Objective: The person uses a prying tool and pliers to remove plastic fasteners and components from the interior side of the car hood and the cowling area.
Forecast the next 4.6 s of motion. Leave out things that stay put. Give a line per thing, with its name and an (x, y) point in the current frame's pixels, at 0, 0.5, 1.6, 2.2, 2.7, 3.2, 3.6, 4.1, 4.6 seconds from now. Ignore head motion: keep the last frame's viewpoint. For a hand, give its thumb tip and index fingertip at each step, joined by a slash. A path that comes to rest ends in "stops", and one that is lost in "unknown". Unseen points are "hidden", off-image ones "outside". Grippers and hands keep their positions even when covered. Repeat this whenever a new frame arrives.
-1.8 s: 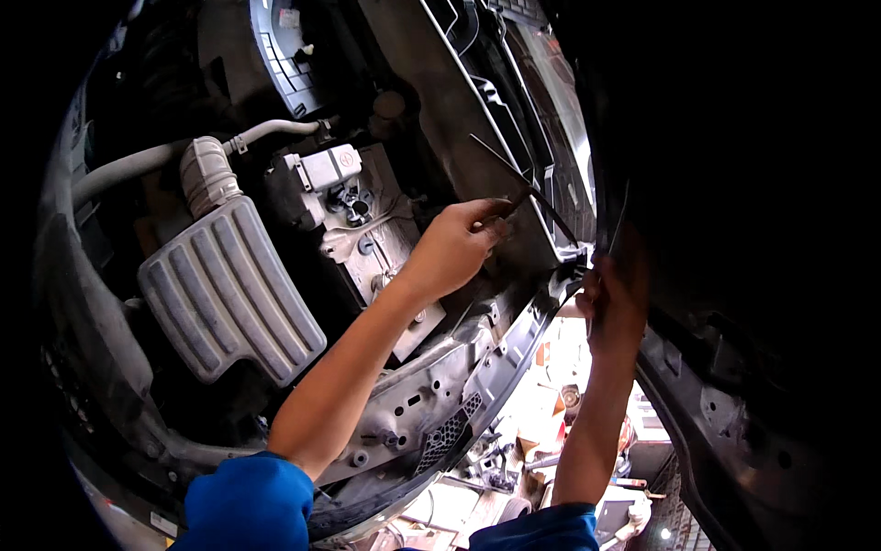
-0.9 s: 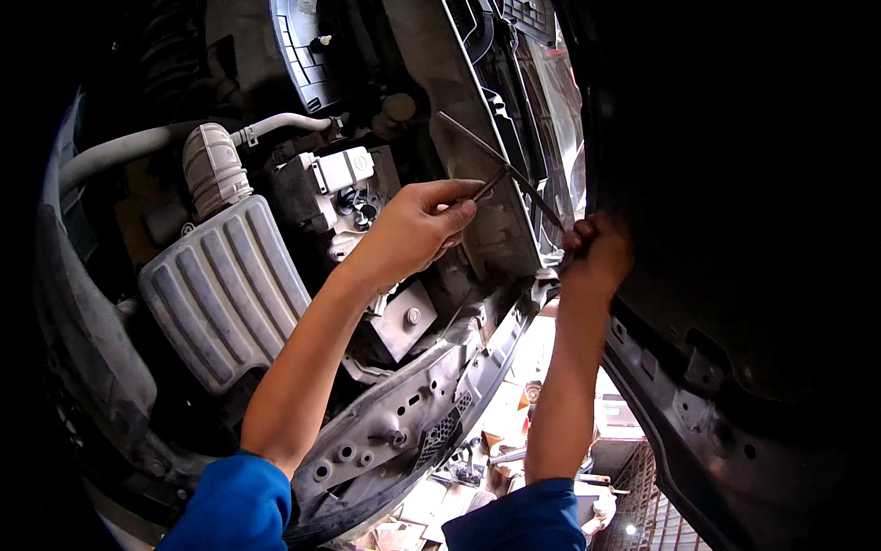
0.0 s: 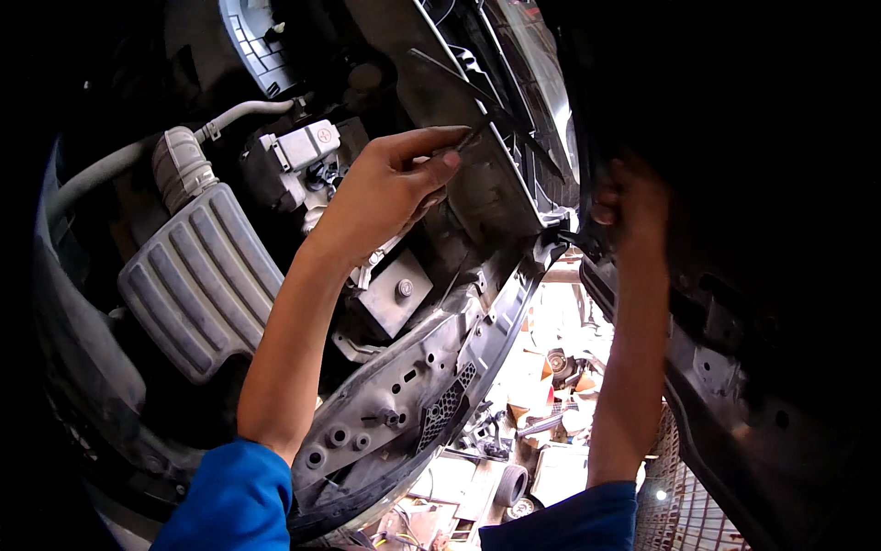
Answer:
black T-handle socket wrench: (467, 141) (480, 134) hidden hidden hidden hidden (493, 106) (495, 115) hidden
metal clip prying tool: hidden hidden (550, 225) (570, 162) (569, 151) (565, 201) (565, 186) (635, 223) hidden
black hood insulation liner: (702, 117) (702, 117) (692, 144) (684, 158) (680, 148) (677, 142) (696, 134) (703, 137) (689, 127)
left hand: (467, 156)/(462, 135) (481, 157)/(473, 134) (626, 101)/(608, 94) (613, 93)/(607, 90) (624, 100)/(608, 85) (635, 101)/(613, 85) (627, 111)/(611, 95) (631, 105)/(617, 98) (601, 97)/(583, 91)
right hand: (613, 166)/(615, 155) (606, 173)/(604, 162) (540, 253)/(547, 233) (552, 170)/(578, 160) (560, 148)/(573, 138) (583, 170)/(586, 163) (581, 145)/(577, 149) (619, 161)/(625, 174) (589, 187)/(593, 180)

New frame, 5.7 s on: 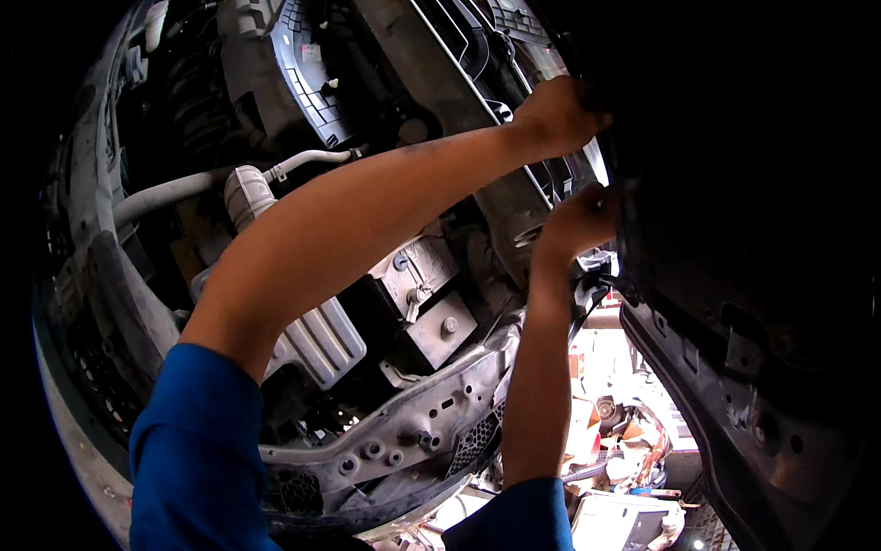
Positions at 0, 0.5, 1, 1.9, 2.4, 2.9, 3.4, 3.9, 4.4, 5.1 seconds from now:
black T-handle socket wrench: hidden hidden (530, 141) (533, 135) (533, 139) (533, 143) (538, 150) (491, 114) (434, 76) (348, 235)
metal clip prying tool: (592, 207) hidden hidden hidden (619, 223) hidden hidden hidden hidden (519, 285)
black hood insulation liner: (716, 145) (723, 150) (726, 165) (721, 183) (716, 188) (723, 177) (726, 157) (679, 149) (696, 141) (704, 174)
left hand: (608, 120)/(595, 114) (634, 129)/(618, 124) (646, 153)/(638, 146) (640, 157)/(633, 144) (642, 151)/(635, 136) (640, 157)/(635, 147) (644, 163)/(639, 154) (585, 115)/(579, 104) (596, 84)/(584, 74) (517, 193)/(510, 196)
right hand: (595, 185)/(615, 176) (634, 210)/(626, 205) (574, 168)/(591, 173) (619, 198)/(617, 193) (619, 214)/(626, 201) (616, 254)/(616, 248) (649, 226)/(652, 234) (627, 212)/(620, 198) (616, 235)/(610, 230) (534, 348)/(542, 313)

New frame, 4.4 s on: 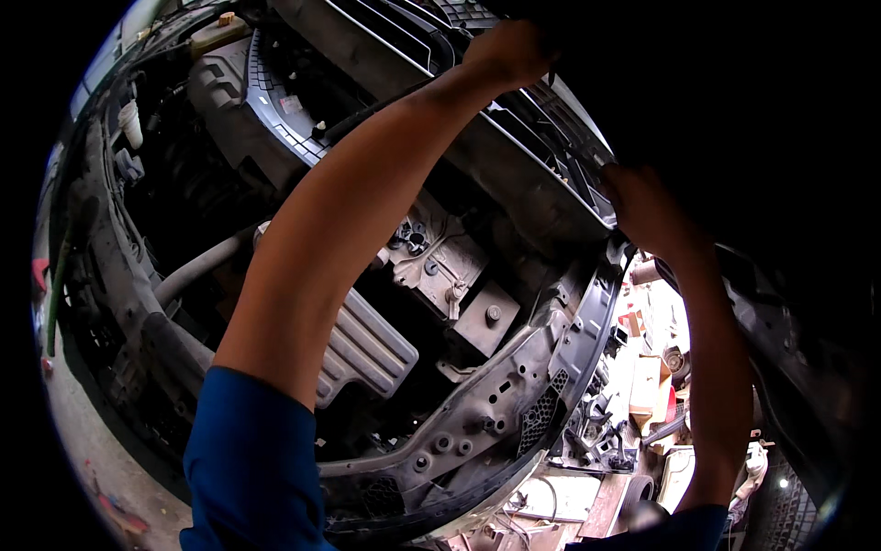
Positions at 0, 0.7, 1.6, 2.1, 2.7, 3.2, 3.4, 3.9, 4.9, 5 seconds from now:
black T-handle socket wrench: (406, 94) (371, 258) (415, 223) (437, 228) (360, 361) hidden hidden hidden hidden hidden
metal clip prying tool: hidden (536, 261) (486, 439) (489, 427) (638, 331) (559, 247) (500, 243) (547, 263) (711, 374) (734, 268)
black hood insulation liner: (661, 76) (657, 110) (657, 110) (657, 110) (657, 110) (505, 50) (406, 38) (461, 23) outside hidden
left hand: (554, 51)/(541, 45) (505, 180)/(501, 183) (429, 252)/(418, 230) (442, 244)/(436, 238) (488, 286)/(467, 304) unknown
right hand: (618, 189)/(613, 186) (565, 315)/(564, 281) (485, 459)/(493, 443) (483, 456)/(495, 441) (613, 347)/(667, 328) (561, 278)/(588, 251) (493, 288)/(509, 257) (516, 323)/(557, 288) (609, 143)/(540, 241) (481, 76)/(429, 189)

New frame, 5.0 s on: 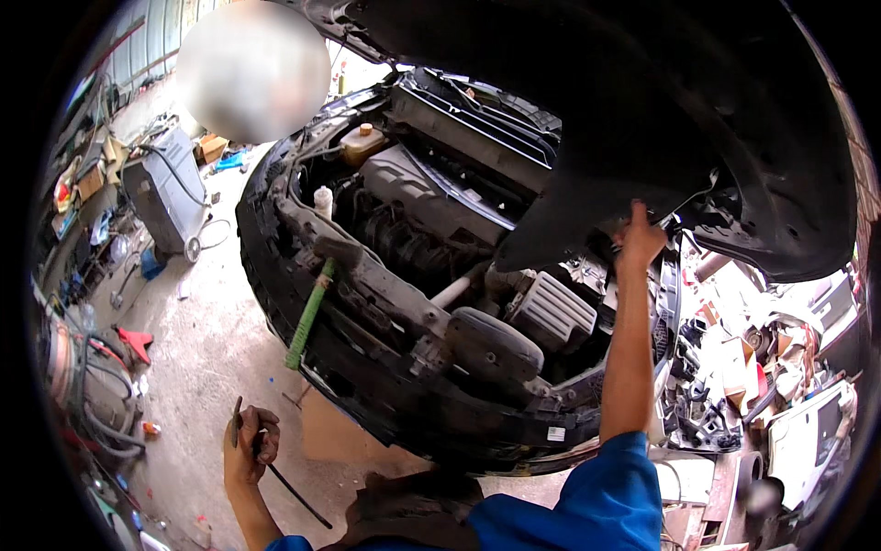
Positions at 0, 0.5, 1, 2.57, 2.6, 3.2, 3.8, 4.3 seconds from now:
black T-handle socket wrench: (273, 468) (216, 388) hidden (283, 80) (282, 77) (301, 46) (299, 111) (295, 103)
metal clip prying tool: (673, 214) (389, 231) (318, 185) (417, 241) (416, 239) (426, 234) (447, 240) (468, 137)
black hood insulation liner: (599, 152) (475, 160) (408, 149) (398, 76) (397, 80) (412, 57) (425, 69) (427, 71)
left hand: (248, 404)/(269, 423) (198, 317)/(222, 342) (285, 180)/(291, 179) (299, 95)/(292, 92) (299, 93)/(292, 90) (319, 52)/(321, 49) (308, 113)/(305, 107) (311, 109)/(307, 105)
right hand: (638, 200)/(633, 217) (410, 215)/(406, 222) (334, 174)/(329, 179) (393, 250)/(386, 245) (392, 249)/(384, 244) (404, 251)/(396, 249) (426, 259)/(418, 258) (474, 152)/(480, 149)

